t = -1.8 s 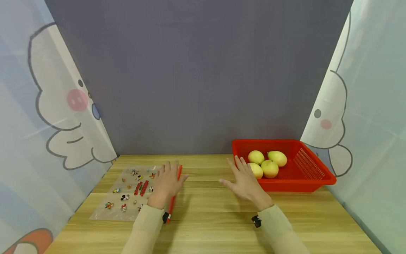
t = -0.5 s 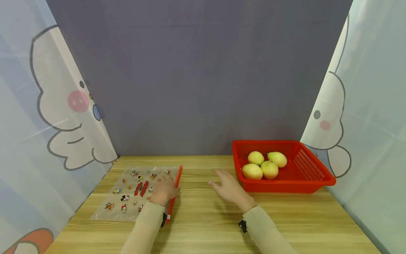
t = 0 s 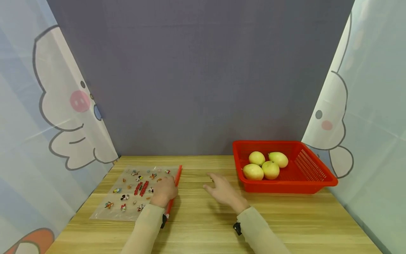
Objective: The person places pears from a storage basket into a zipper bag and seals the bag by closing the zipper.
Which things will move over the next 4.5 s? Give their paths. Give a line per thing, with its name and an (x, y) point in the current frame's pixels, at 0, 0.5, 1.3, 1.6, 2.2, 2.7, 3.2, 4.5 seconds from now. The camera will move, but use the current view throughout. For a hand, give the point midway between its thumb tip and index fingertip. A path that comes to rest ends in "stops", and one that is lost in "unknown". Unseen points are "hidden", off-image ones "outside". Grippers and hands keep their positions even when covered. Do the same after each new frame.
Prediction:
clear zipper bag with red zip and cartoon prints: (137, 193) (141, 194) (148, 194) (151, 193) (158, 194) (164, 192) (166, 191) (190, 186)
left hand: (171, 188) (173, 187) (179, 186) (181, 185) (187, 184) (193, 184) (196, 182) (183, 165)
right hand: (204, 182) (199, 185) (196, 186) (195, 186) (197, 185) (200, 185) (203, 186) (213, 182)

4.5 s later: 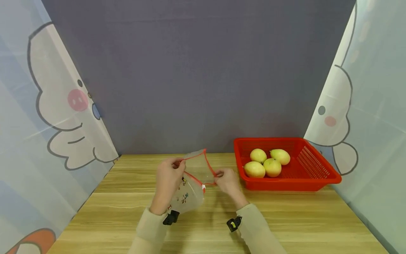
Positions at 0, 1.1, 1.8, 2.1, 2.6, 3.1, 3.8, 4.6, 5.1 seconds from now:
left hand: (183, 164) (174, 164) (177, 167) (177, 167) (179, 164) (178, 164) (180, 164) stops
right hand: (214, 180) (224, 174) (225, 171) (226, 170) (224, 169) (221, 170) (216, 168) (223, 160) (227, 157)

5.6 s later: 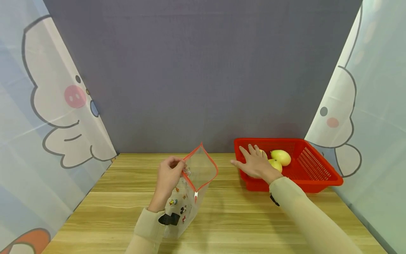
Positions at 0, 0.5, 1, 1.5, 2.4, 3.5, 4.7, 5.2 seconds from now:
yellow pear: (258, 170) (258, 170) (258, 170) (254, 171) hidden (253, 163) (250, 154) (249, 152)
right hand: (237, 155) (244, 156) (246, 160) (248, 166) unknown

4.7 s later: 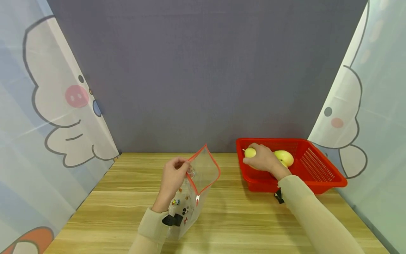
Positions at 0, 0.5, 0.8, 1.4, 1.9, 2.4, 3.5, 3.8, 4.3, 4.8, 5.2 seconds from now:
yellow pear: (252, 155) (251, 154) (249, 154) (245, 155) (239, 155) (234, 154) (219, 156) (217, 158) (215, 160) (212, 161) (207, 185)
right hand: (248, 156) (247, 153) (246, 154) (241, 155) (235, 156) (228, 155) (212, 156) (210, 157) (208, 159) (203, 161) (205, 163)

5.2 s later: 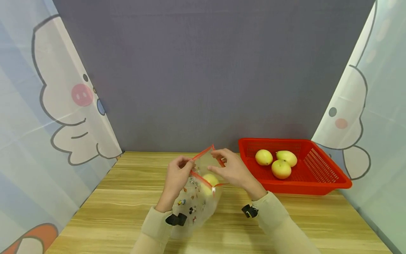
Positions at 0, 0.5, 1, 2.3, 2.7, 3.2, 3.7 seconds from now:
yellow pear: (209, 185) (189, 202) stops
right hand: (207, 163) (209, 164) (213, 162) (237, 154) (246, 154) (256, 153) (263, 156)

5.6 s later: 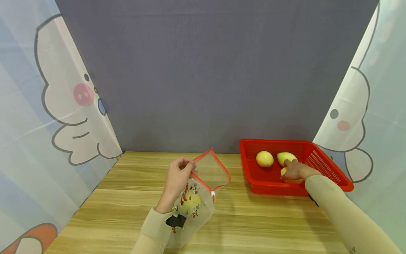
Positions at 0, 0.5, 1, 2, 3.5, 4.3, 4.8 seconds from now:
yellow pear: hidden hidden hidden (280, 166) (266, 157) (250, 159) (243, 161)

